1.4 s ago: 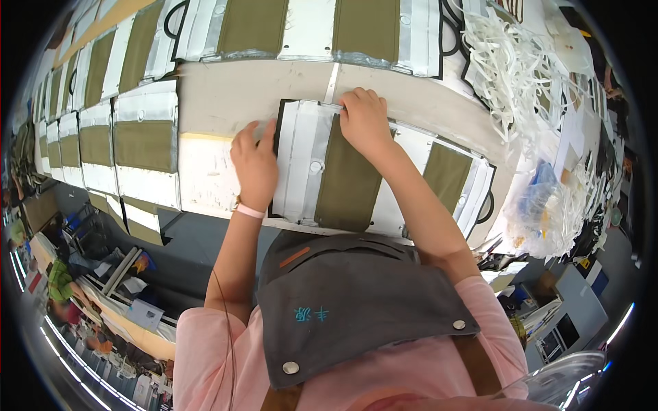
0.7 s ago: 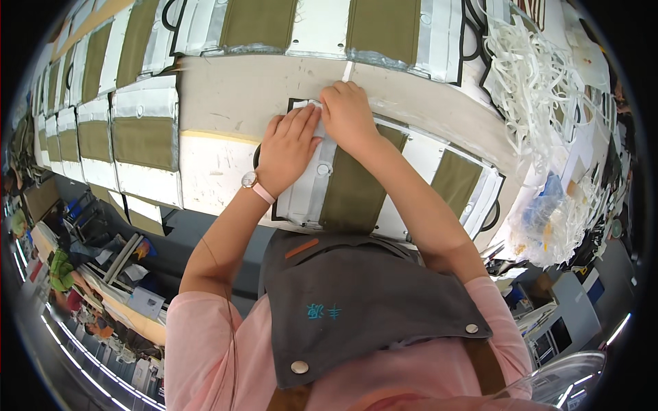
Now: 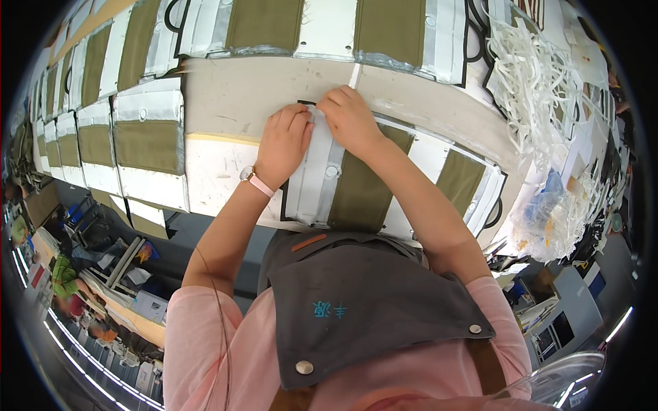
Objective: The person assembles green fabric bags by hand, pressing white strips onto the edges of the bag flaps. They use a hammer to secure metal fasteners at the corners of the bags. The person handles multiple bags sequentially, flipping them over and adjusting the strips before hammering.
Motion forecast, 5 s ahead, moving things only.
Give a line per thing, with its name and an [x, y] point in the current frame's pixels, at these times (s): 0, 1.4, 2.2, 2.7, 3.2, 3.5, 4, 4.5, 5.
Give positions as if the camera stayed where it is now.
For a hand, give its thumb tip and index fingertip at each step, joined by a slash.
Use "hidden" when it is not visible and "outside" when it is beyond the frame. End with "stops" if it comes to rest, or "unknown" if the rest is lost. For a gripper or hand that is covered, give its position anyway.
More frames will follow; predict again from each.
left hand: [309, 128]/[310, 111] [323, 141]/[328, 110] [324, 138]/[318, 106] [325, 139]/[321, 107] [337, 144]/[340, 113] [336, 145]/[335, 112] [329, 141]/[328, 108] [338, 139]/[349, 114] [342, 136]/[344, 109]
right hand: [328, 113]/[320, 109] [337, 112]/[336, 109] [336, 129]/[331, 114] [343, 118]/[346, 108] [347, 116]/[346, 108] [354, 126]/[347, 116] [349, 129]/[345, 120] [358, 114]/[356, 110] [363, 133]/[357, 121]

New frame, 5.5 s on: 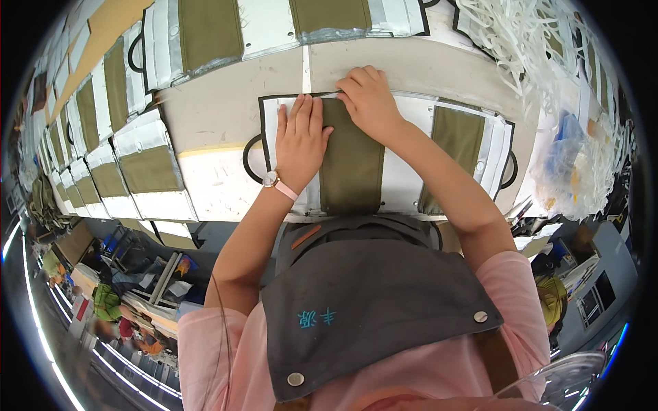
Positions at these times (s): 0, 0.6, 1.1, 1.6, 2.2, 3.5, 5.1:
left hand: [327, 129]/[318, 99] [328, 131]/[318, 100] [325, 129]/[326, 101] [327, 131]/[337, 103] [328, 130]/[336, 105] [319, 130]/[339, 101] [318, 129]/[332, 99]
right hand: [342, 96]/[337, 89] [344, 110]/[339, 105] [352, 103]/[346, 94] [351, 102]/[349, 94] [351, 106]/[351, 101] [364, 106]/[365, 101] [371, 112]/[366, 100]

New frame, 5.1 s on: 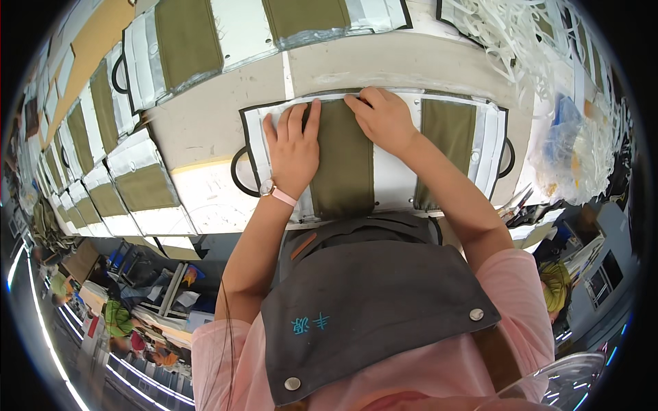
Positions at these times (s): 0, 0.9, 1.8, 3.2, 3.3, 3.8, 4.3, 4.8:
left hand: [305, 133]/[317, 102] [307, 132]/[309, 103] [307, 123]/[302, 99] [327, 128]/[330, 102] [326, 129]/[331, 103] [330, 127]/[333, 99] [334, 124]/[323, 95] [357, 132]/[358, 101]
right hand: [358, 111]/[351, 99] [321, 104]/[315, 98] [318, 116]/[314, 109] [360, 96]/[355, 92] [363, 102]/[356, 96] [368, 114]/[351, 98] [354, 107]/[337, 94] [375, 111]/[367, 98]

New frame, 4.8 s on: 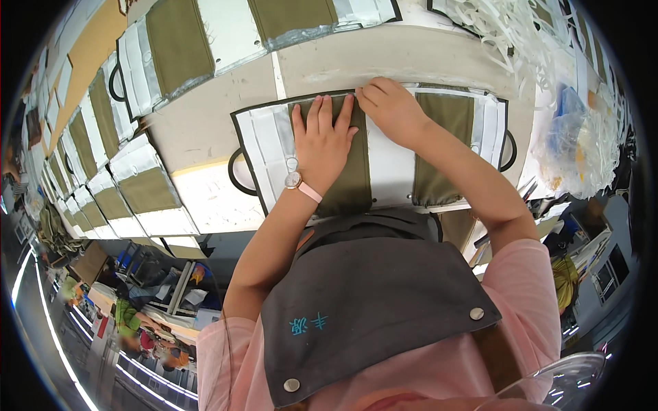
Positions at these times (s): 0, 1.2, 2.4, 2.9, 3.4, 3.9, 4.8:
left hand: [353, 128]/[351, 97] [355, 118]/[359, 90] [383, 121]/[392, 93] [387, 118]/[402, 94] [396, 116]/[411, 92] [399, 111]/[410, 88] [398, 116]/[416, 95]
right hand: [370, 106]/[360, 94] [398, 92]/[392, 85] [425, 90]/[424, 81] [437, 92]/[438, 83] [414, 88]/[412, 84] [423, 109]/[414, 96] [436, 101]/[433, 92]

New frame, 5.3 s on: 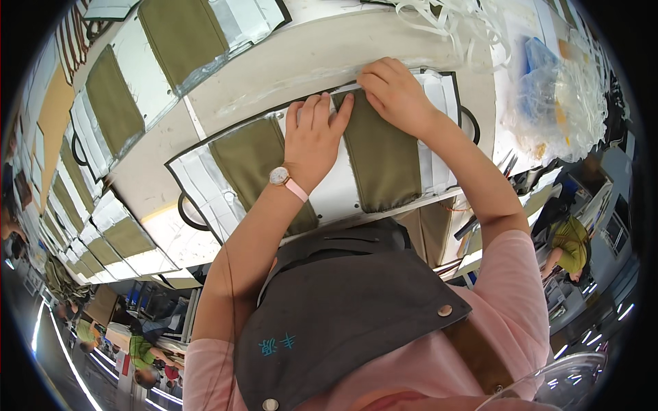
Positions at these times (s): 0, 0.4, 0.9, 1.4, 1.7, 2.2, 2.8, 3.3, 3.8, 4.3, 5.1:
left hand: [328, 121]/[352, 96] [350, 128]/[352, 98] [349, 125]/[351, 96] [348, 125]/[352, 94] [348, 125]/[353, 94] [347, 124]/[352, 94] [347, 122]/[348, 91] [340, 122]/[337, 91] [336, 122]/[343, 96] [357, 124]/[358, 91] [358, 122]/[359, 90]
right hand: [366, 92]/[360, 83] [372, 93]/[363, 83] [378, 94]/[372, 82] [385, 85]/[385, 78] [373, 89]/[369, 84] [368, 82]/[369, 76] [359, 82]/[352, 79] [366, 100]/[351, 88] [360, 102]/[348, 90] [387, 91]/[375, 84] [389, 95]/[369, 82]

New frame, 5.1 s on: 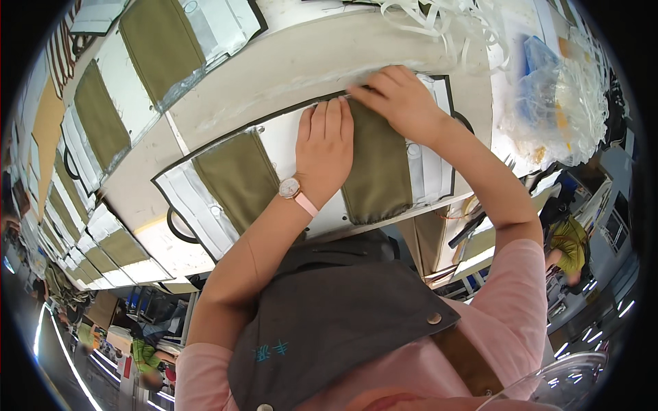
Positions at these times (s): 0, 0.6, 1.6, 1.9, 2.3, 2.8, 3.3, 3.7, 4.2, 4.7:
left hand: [346, 130]/[345, 97] [354, 127]/[361, 92] [373, 124]/[378, 90] [349, 129]/[350, 95] [345, 132]/[358, 106] [373, 128]/[380, 95] [382, 123]/[386, 90] [374, 115]/[382, 87] [376, 123]/[387, 91] [387, 112]/[401, 86]
right hand: [378, 101]/[356, 88] [395, 96]/[385, 89] [404, 99]/[395, 87] [408, 103]/[388, 86] [403, 100]/[371, 86] [400, 85]/[390, 74] [404, 87]/[397, 81] [410, 97]/[401, 86] [415, 97]/[405, 85] [429, 99]/[421, 82]

